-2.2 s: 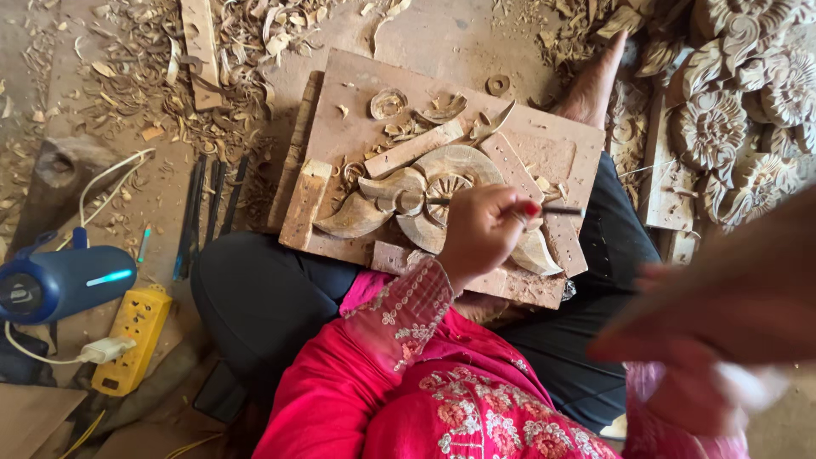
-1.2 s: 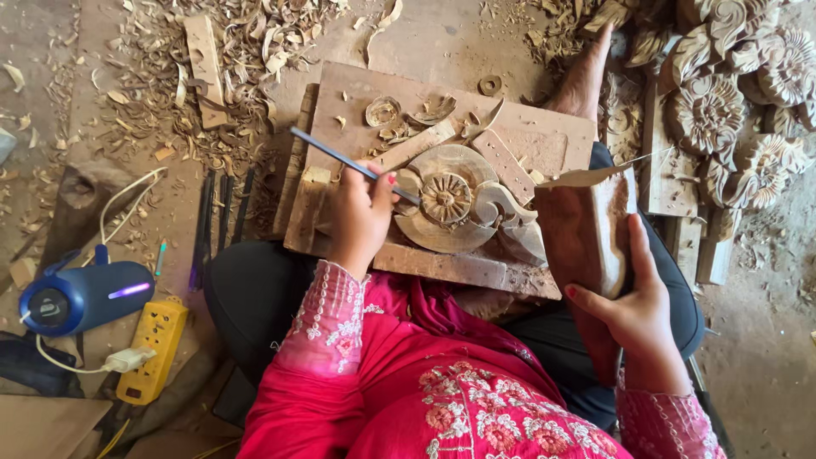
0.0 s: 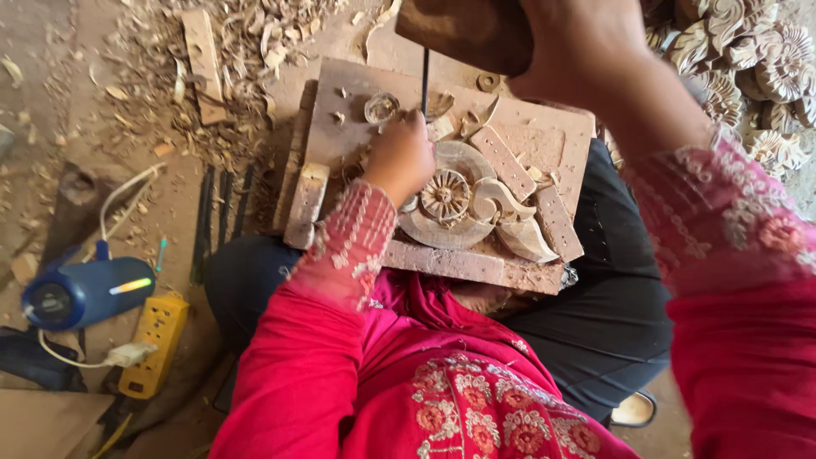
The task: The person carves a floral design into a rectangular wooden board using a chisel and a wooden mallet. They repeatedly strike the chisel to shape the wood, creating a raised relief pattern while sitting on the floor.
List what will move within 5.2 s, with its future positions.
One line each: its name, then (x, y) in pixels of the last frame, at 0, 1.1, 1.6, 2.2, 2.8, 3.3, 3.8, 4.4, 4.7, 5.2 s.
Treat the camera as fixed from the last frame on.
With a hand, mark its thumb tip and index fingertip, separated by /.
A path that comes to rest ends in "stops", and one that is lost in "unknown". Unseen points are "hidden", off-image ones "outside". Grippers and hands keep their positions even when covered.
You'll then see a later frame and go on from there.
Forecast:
thin dark metal chisel: (425, 112) (423, 152) (460, 177) (377, 185) (350, 185) (326, 186) (390, 125) (406, 121) (402, 122) (429, 150)
chunky wooden mallet: hidden (633, 179) (572, 164) (597, 217) (502, 244) (612, 234) (598, 171) (589, 94) (575, 92) (492, 48)
left hand: (427, 144)/(417, 131) (431, 173)/(421, 164) (450, 178)/(443, 173) (409, 184)/(398, 181) (425, 197)/(419, 196) (364, 185)/(357, 182) (407, 150)/(398, 149) (420, 153)/(409, 144) (418, 152)/(408, 144) (437, 171)/(429, 170)

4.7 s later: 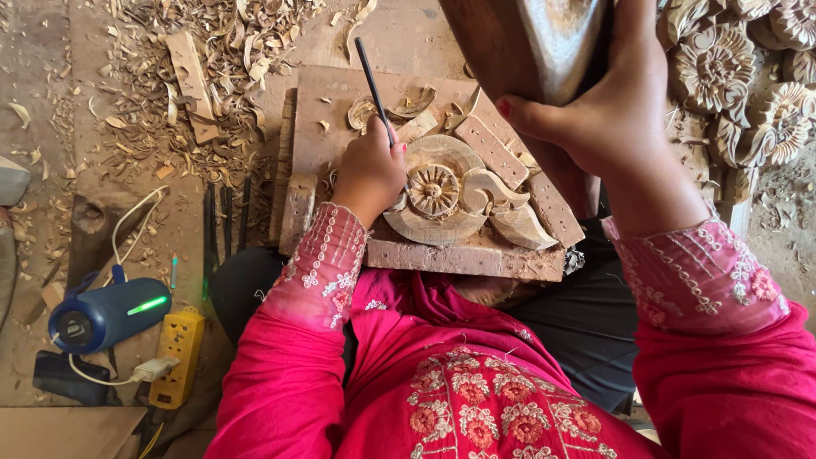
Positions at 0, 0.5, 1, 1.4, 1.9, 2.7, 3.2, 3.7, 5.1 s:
thin dark metal chisel: (381, 115) (410, 141) (388, 163) (414, 169) (367, 169) (300, 169) (369, 160) (411, 156) (426, 146)
chunky wooden mallet: (535, 64) (452, 27) (554, 215) (558, 219) (465, 190) (533, 240) (533, 240) (596, 198) (633, 190)
left hand: (401, 143)/(389, 136) (420, 161)/(412, 161) (409, 171)/(404, 167) (424, 171)/(416, 169) (423, 159)/(421, 159) (347, 161)/(343, 161) (401, 160)/(391, 159) (419, 159)/(411, 164) (413, 158)/(410, 151)
right hand: (513, 108)/outside (492, 89)/outside (555, 265)/(597, 191) (557, 271)/(604, 199) (510, 274)/(515, 153) (533, 297)/(557, 223) (534, 296)/(560, 224) (547, 278)/(607, 171) (593, 287)/(675, 151)

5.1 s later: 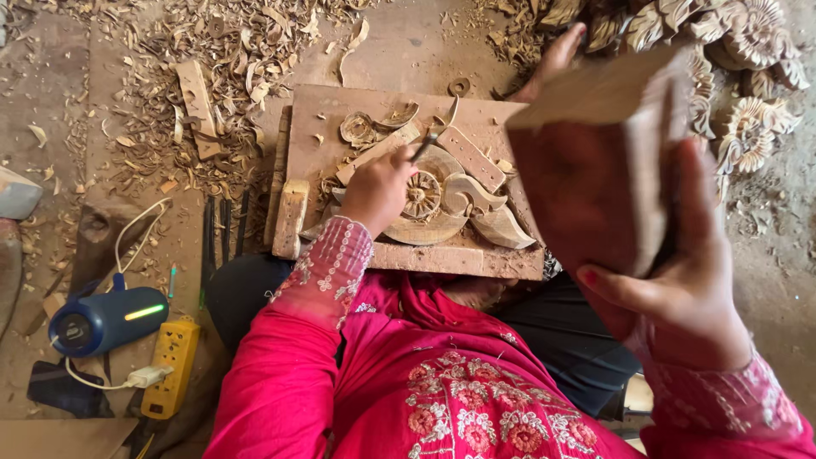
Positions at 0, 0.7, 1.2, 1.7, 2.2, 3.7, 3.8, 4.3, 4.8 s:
thin dark metal chisel: (418, 153) (362, 127) (417, 107) (338, 125) (400, 147) (372, 140) (387, 143) (405, 148) (396, 137)
chunky wooden mallet: (599, 179) (539, 195) (536, 49) (547, 175) (525, 236) (552, 199) (557, 207) (568, 215) (514, 123)
left hand: (407, 164)/(404, 158) (387, 147)/(381, 147) (417, 141)/(408, 129) (371, 153)/(370, 147) (421, 163)/(416, 161) (403, 151)/(398, 154) (416, 157)/(409, 155) (425, 160)/(419, 157) (435, 163)/(429, 160)
right hand: (568, 270)/(634, 142) (536, 255)/(581, 158) (515, 104)/(570, 5) (544, 224)/(585, 151) (523, 295)/(566, 222) (543, 255)/(603, 181) (545, 262)/(606, 191) (555, 266)/(621, 198) (517, 149)/(518, 97)

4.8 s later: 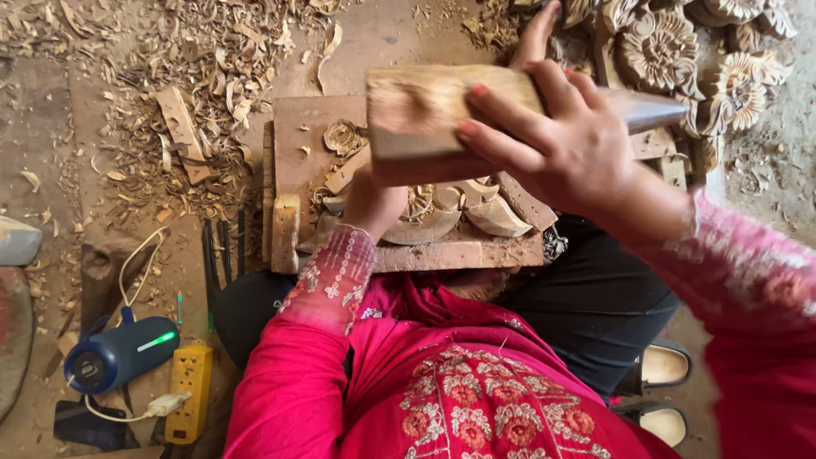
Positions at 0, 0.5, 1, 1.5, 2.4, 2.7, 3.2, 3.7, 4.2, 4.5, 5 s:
thin dark metal chisel: (372, 139) (364, 130) (404, 156) (356, 140) (366, 171) (378, 175) (355, 152) (333, 129) (382, 149) (382, 158) (409, 154)
chunky wooden mallet: (478, 121) (481, 103) (617, 133) (490, 156) (578, 208) (572, 203) (410, 143) (517, 157) (571, 183) (562, 169) (437, 75)
left hand: (415, 160)/(408, 158) (381, 143)/(382, 151) (399, 161)/(401, 161) (349, 119)/(345, 121) (398, 172)/(393, 170) (406, 175)/(403, 173) (425, 169)/(421, 152) (382, 138)/(382, 141) (410, 162)/(403, 159) (412, 165)/(409, 168) (425, 167)/(427, 165)
right hand: (489, 145)/(473, 98) (495, 176)/(544, 82) (581, 241)/(704, 122) (510, 248)/(535, 124) (568, 269)/(625, 173) (566, 266)/(623, 164) (454, 228)/(393, 80) (534, 246)/(549, 102) (580, 264)/(627, 131) (573, 267)/(630, 119) (480, 129)/(473, 52)

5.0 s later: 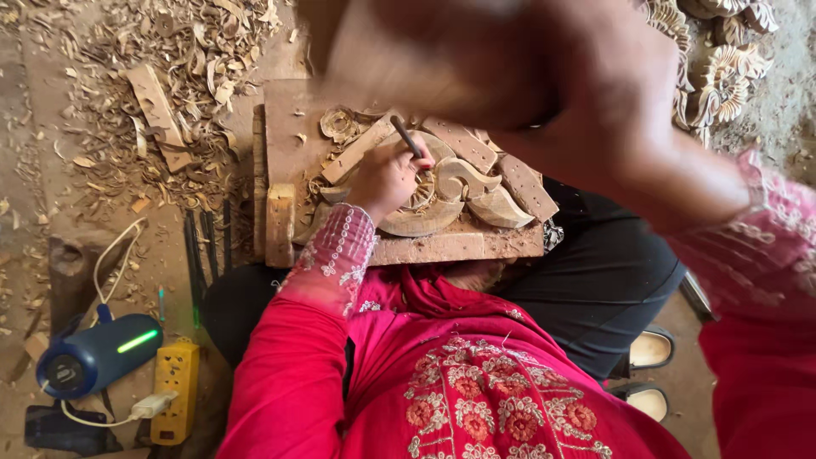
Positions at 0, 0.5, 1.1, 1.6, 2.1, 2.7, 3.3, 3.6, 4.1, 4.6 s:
thin dark metal chisel: (409, 143) (352, 114) (424, 161) (405, 149) (384, 136) (412, 125) (398, 147) (427, 153) (367, 159) (373, 161)
chunky wooden mallet: (453, 57) (525, 101) (591, 116) (466, 169) (562, 157) (585, 56) (587, 100) (615, 104) (521, 211) (517, 213)
left hand: (426, 157)/(428, 154) (391, 117)/(392, 122) (417, 160)/(420, 160) (435, 148)/(422, 108) (415, 150)/(410, 150) (426, 150)/(425, 152) (416, 158)/(413, 159) (420, 151)/(422, 152) (402, 171)/(394, 167) (408, 168)/(400, 167)
right hand: (493, 115)/(493, 33) (537, 190)/(597, 53) (572, 233)/(689, 62) (499, 249)/(470, 108) (562, 236)/(604, 108) (523, 128)/outside (572, 196)/(668, 63) (586, 222)/(716, 86) (527, 267)/(562, 191) (521, 268)/(554, 195)

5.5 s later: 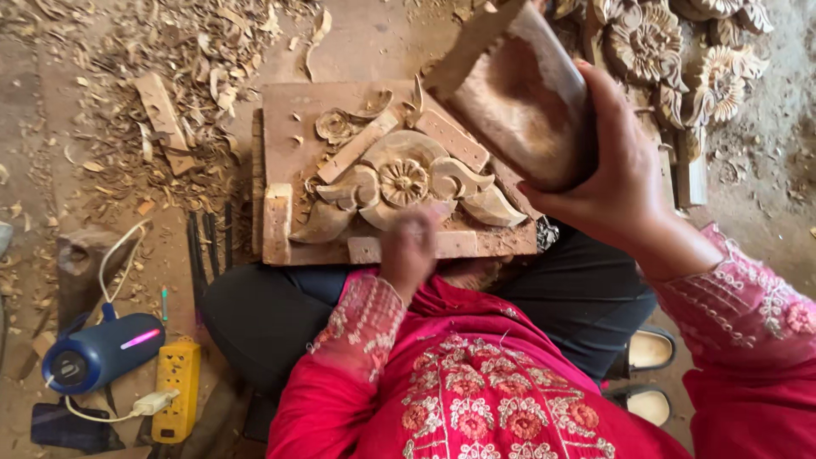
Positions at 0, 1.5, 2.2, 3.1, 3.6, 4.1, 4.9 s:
thin dark metal chisel: (421, 227) (498, 251) (488, 208) (434, 233) (375, 189) (333, 177) (380, 158)
chunky wooden mallet: (516, 99) (589, 76) (673, 187) (549, 209) (514, 214) stops
left hand: (435, 220)/(435, 218) (502, 247)/(503, 233) (509, 217)/(495, 218) (450, 236)/(442, 206) (405, 193)/(397, 187) (370, 179)/(362, 177) (406, 174)/(398, 169)
right hand: (521, 187)/(584, 63) (564, 179)/(671, 74) (612, 270)/(720, 186) (542, 263)/(594, 181) (513, 275)/(555, 196) (511, 267)/(554, 191) (511, 268)/(550, 192)

